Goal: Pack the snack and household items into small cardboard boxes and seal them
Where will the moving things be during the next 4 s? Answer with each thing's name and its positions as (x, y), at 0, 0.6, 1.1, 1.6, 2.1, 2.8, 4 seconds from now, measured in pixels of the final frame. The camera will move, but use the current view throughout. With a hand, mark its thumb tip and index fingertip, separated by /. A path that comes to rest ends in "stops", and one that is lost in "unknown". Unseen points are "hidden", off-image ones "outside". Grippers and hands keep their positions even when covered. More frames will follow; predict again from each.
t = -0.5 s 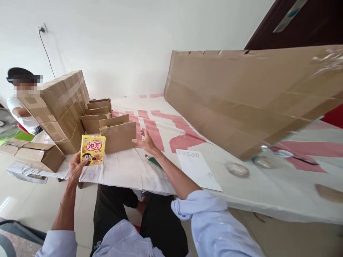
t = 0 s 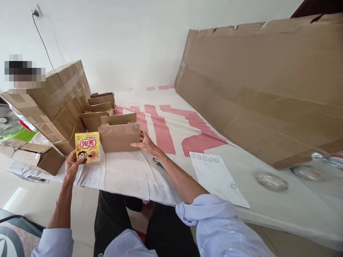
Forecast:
yellow snack box: (88, 147) (95, 133) (100, 124) hidden hidden hidden hidden
small open cardboard box: (111, 145) (128, 143) (114, 144) (97, 133) (98, 125) (103, 109) (99, 116)
small open cardboard box: (94, 121) (94, 121) (94, 121) (94, 121) (94, 121) (104, 98) (100, 103)
left hand: (86, 155)/(81, 150) (91, 138)/(88, 133) (79, 129)/(75, 124) (105, 146)/(102, 150) (103, 135)/(98, 140) (106, 120)/(104, 122) (96, 163)/(95, 154)

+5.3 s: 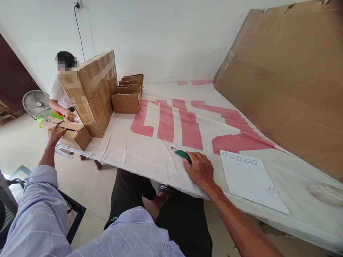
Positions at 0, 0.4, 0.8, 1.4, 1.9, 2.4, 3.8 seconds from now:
small taped cardboard box: hidden hidden (131, 148) (140, 151) (147, 150) (147, 145) (170, 150)
right hand: (185, 158)/(184, 154) (186, 157)/(184, 153) (183, 153)/(181, 149) (171, 144)/(166, 143) (172, 143)/(169, 139) (169, 141)/(168, 133) (197, 150)/(193, 151)

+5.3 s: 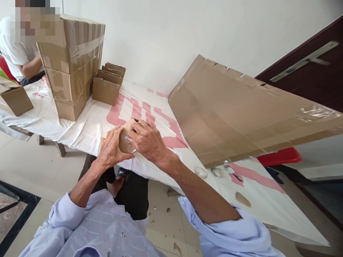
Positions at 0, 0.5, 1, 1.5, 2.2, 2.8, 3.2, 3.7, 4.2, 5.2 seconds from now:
small taped cardboard box: (128, 138) (129, 138) (129, 138) (129, 137) (123, 134) (123, 128) stops
small white sticker label: (128, 139) (129, 140) (130, 140) (136, 142) (148, 145) (148, 161) (150, 162) (149, 166) (148, 163) (172, 146)
left hand: (133, 158)/(125, 129) (133, 156)/(126, 130) (136, 156)/(128, 131) (137, 154)/(127, 130) (106, 144)/(103, 126) (152, 166)/(143, 165) (158, 166)/(145, 169) (156, 171)/(145, 174) (153, 169)/(144, 169) (145, 161)/(137, 161)
right hand: (128, 134)/(127, 136) (130, 135)/(130, 139) (133, 133)/(128, 135) (132, 134)/(129, 136) (149, 139)/(148, 145) (152, 159)/(150, 163) (152, 160)/(149, 160) (151, 166)/(148, 169) (150, 164)/(148, 168) (174, 147)/(174, 149)

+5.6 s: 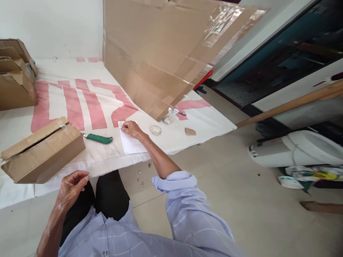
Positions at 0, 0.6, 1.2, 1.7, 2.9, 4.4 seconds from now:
small taped cardboard box: (44, 151) (44, 151) (44, 151) (44, 151) (44, 151) (54, 175)
white sheet with labels: (131, 139) (127, 139) (125, 139) (125, 140) (126, 148) (126, 148)
small white sticker label: (121, 128) (122, 126) (121, 125) (120, 127) (118, 129) (115, 144)
left hand: (92, 177)/(89, 176) (92, 180)/(89, 178) (91, 182)/(89, 179) (90, 182)/(89, 179) (72, 191)/(72, 186) (35, 203)/(14, 166)
right hand: (123, 130)/(123, 131) (123, 127)/(123, 129) (123, 126)/(121, 125) (122, 127)/(119, 129) (120, 130)/(118, 130) (79, 175)/(81, 149)

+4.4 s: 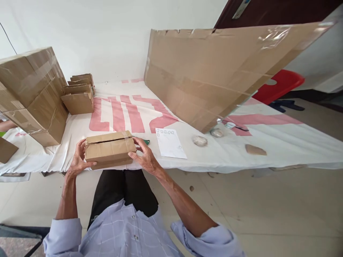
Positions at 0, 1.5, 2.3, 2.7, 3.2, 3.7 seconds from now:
green utility knife: (143, 141) (141, 128) (145, 132) (142, 144) stops
left hand: (98, 163)/(87, 139) (99, 160)/(94, 147) (99, 160)/(93, 144) (97, 158)/(92, 144) (97, 154)/(92, 143) (98, 152)/(94, 142)
right hand: (127, 152)/(129, 137) (142, 125)/(145, 128) (148, 132)/(148, 133) (135, 132)/(132, 127) (125, 133)/(122, 131) (123, 130)/(125, 133)

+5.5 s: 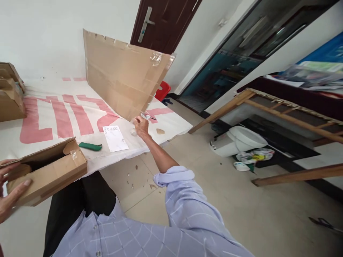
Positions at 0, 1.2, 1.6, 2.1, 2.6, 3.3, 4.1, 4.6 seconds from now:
left hand: (30, 178)/(22, 161) (31, 178)/(22, 165) (29, 181)/(20, 160) (31, 182)/(23, 162) (31, 182)/(23, 162) (29, 176)/(20, 160) (28, 170)/(18, 157) (27, 171)/(18, 157)
right hand: (132, 119)/(132, 122) (132, 133)/(133, 134) (132, 134)/(133, 134) (75, 150)/(69, 154) (73, 154)/(76, 160) (82, 168)/(80, 171) (136, 133)/(138, 134) (135, 131)/(136, 131)

